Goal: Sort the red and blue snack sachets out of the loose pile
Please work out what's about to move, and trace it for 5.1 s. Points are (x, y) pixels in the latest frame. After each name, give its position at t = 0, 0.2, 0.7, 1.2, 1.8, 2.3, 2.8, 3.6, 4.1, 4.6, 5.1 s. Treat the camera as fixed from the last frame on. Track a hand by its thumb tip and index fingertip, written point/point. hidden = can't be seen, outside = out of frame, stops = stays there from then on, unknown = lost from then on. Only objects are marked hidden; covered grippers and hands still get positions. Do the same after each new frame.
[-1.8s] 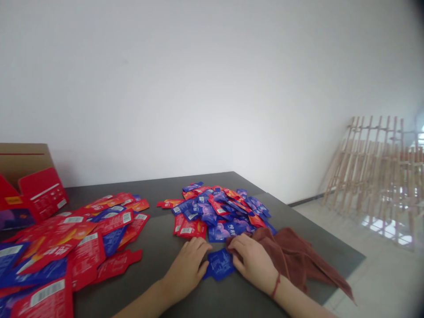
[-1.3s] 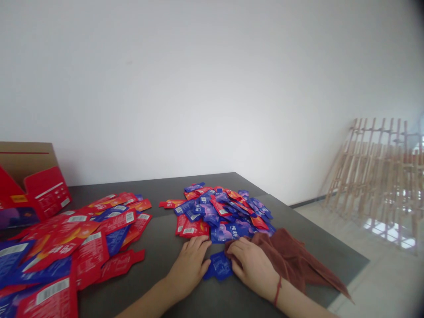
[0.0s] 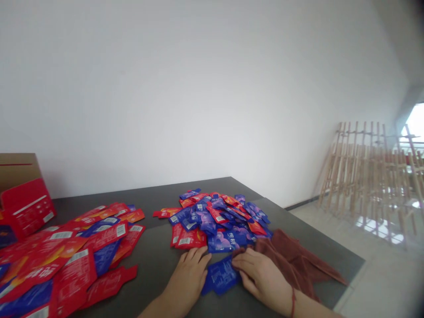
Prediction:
brown cloth: (295, 261) (284, 267) (294, 262) (301, 266) (294, 268) (285, 270) (281, 268) (305, 277) (313, 276) (305, 276) (289, 273)
blue snack sachet: (222, 275) (212, 277) (218, 274) (222, 272) (218, 273) (216, 267) (217, 267) (220, 269) (222, 270) (219, 272) (209, 273)
left hand: (203, 271)/(213, 258) (201, 271)/(213, 258) (205, 270)/(215, 266) (202, 273)/(217, 256) (200, 270)/(213, 250) (200, 270)/(211, 251) (205, 267)/(217, 263) (204, 269)/(219, 260) (203, 270)/(219, 262) (200, 272)/(215, 252) (200, 271)/(213, 250)
right hand: (238, 274)/(228, 274) (223, 281)/(216, 280) (229, 268)/(223, 270) (238, 266)/(230, 265) (243, 286)/(228, 264) (233, 301)/(215, 295) (230, 305)/(212, 305) (249, 294)/(228, 277) (259, 282)/(240, 269) (237, 262)/(227, 256) (232, 291)/(215, 281)

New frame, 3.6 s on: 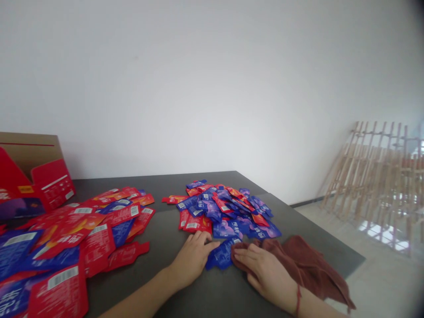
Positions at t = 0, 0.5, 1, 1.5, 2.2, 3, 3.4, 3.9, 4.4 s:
brown cloth: (305, 266) (312, 266) (304, 266) (290, 261) (288, 256) (285, 249) (272, 239) (271, 241) (281, 250)
blue snack sachet: (223, 253) (225, 254) (223, 256) (213, 255) (218, 254) (220, 252) (215, 247) (214, 246) (214, 243)
left hand: (209, 251)/(222, 245) (207, 253)/(223, 247) (205, 254)/(219, 238) (204, 253)/(217, 236) (203, 253)/(216, 234) (216, 261)/(222, 247) (208, 250)/(214, 245) (210, 252)/(212, 247) (216, 255)/(215, 246)
right hand: (249, 276)/(230, 260) (259, 267)/(242, 255) (239, 248)/(230, 242) (234, 272)/(218, 263) (244, 271)/(227, 265) (228, 243)/(219, 238) (225, 245)/(215, 240) (222, 251)/(217, 248) (228, 252)/(223, 252)

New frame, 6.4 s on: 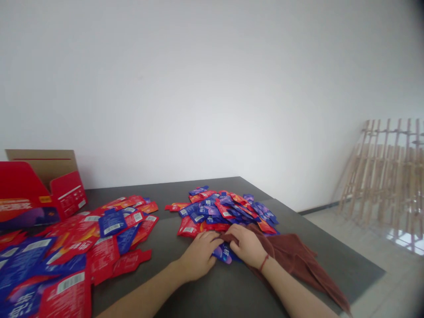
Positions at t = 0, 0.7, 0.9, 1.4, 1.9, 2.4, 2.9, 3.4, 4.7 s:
brown cloth: (295, 260) (276, 248) (290, 251) (280, 251) (279, 250) (263, 244) (270, 259) (275, 259) (279, 267)
blue snack sachet: (224, 254) (215, 251) (220, 252) (214, 248) (213, 248) (203, 247) (214, 250) (215, 244) (209, 248)
left hand: (211, 257)/(224, 244) (205, 249)/(210, 242) (205, 249)/(211, 244) (203, 248)/(210, 239) (199, 248)/(209, 241) (196, 252)/(206, 251) (207, 254)/(213, 250) (219, 285)/(237, 264) (198, 252)/(202, 248)
right hand: (235, 240)/(227, 238) (228, 260)/(213, 255) (237, 255)/(223, 250) (225, 266)/(214, 262) (229, 264)/(216, 262) (217, 260)/(204, 260) (217, 238)/(209, 235) (225, 234)/(216, 231) (220, 242)/(216, 236)

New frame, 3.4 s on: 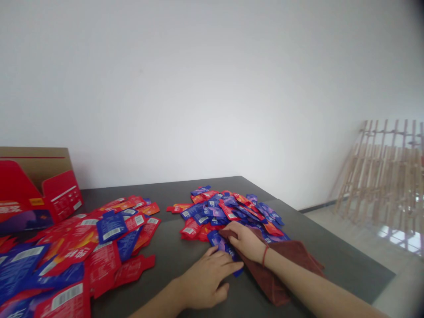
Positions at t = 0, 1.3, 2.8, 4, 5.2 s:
brown cloth: (285, 263) (290, 272) (299, 260) (292, 259) (285, 260)
blue snack sachet: (223, 248) (216, 251) (222, 250) (216, 251) (209, 252)
left hand: (227, 292)/(246, 270) (203, 255)/(208, 252) (204, 248)/(209, 254) (203, 248)/(212, 244) (202, 249)/(210, 237)
right hand: (231, 236)/(221, 233) (227, 245)/(221, 238) (240, 265)/(227, 257) (226, 248)/(222, 246) (216, 262)/(213, 258)

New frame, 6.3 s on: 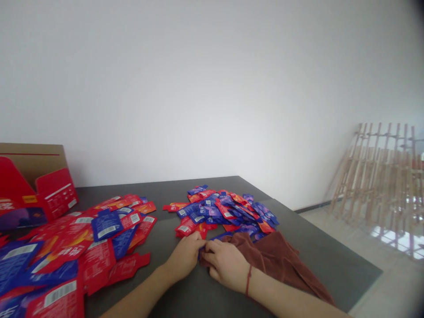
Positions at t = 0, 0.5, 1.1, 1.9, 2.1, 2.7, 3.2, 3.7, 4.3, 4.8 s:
brown cloth: (278, 260) (308, 265) (283, 261) (292, 265) (297, 269) (294, 265) (284, 261) (283, 260) (290, 260) (299, 264)
blue snack sachet: (211, 244) (221, 241) (211, 246) (218, 253) (215, 255) (213, 255) (208, 256) (208, 256) (216, 254) (218, 254)
left hand: (201, 248)/(206, 255) (207, 249)/(212, 245) (204, 255)/(210, 228) (202, 264)/(212, 263) (199, 255)/(206, 252) (199, 253)/(207, 249) (197, 251)/(211, 250) (198, 250)/(211, 250) (200, 252)/(211, 249) (201, 256)/(207, 250)
right hand: (210, 267)/(205, 263) (240, 246)/(232, 241) (220, 240)/(211, 234) (232, 242)/(225, 240) (226, 252)/(221, 252) (225, 257)/(220, 255) (218, 267)/(212, 265) (220, 267)/(213, 267) (231, 249)/(227, 250) (233, 249)/(227, 246)

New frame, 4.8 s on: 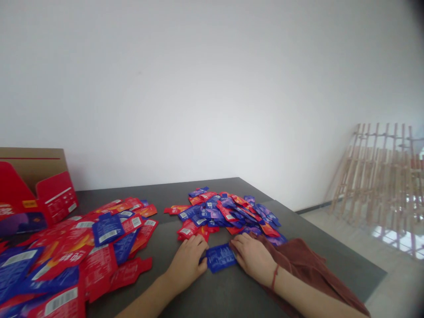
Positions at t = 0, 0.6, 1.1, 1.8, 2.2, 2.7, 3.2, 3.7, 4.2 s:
brown cloth: (303, 267) (294, 263) (295, 267) (295, 266) (303, 271) (287, 262) (287, 265) (276, 266) (267, 261)
blue snack sachet: (221, 257) (210, 261) (192, 250) (169, 235) stops
red snack sachet: hidden (204, 234) (204, 234) (204, 240) (225, 252) (212, 267) (210, 265) (203, 268) (200, 277)
left hand: (204, 260)/(210, 253) (209, 266)/(211, 242) unknown
right hand: (236, 252)/(230, 249) (226, 242)/(220, 242) (224, 242)/(221, 244) (226, 242)/(221, 244) (236, 236)/(227, 230) (222, 269)/(212, 260) (220, 260)/(218, 260) (209, 270)/(204, 260) (198, 281)/(191, 280)

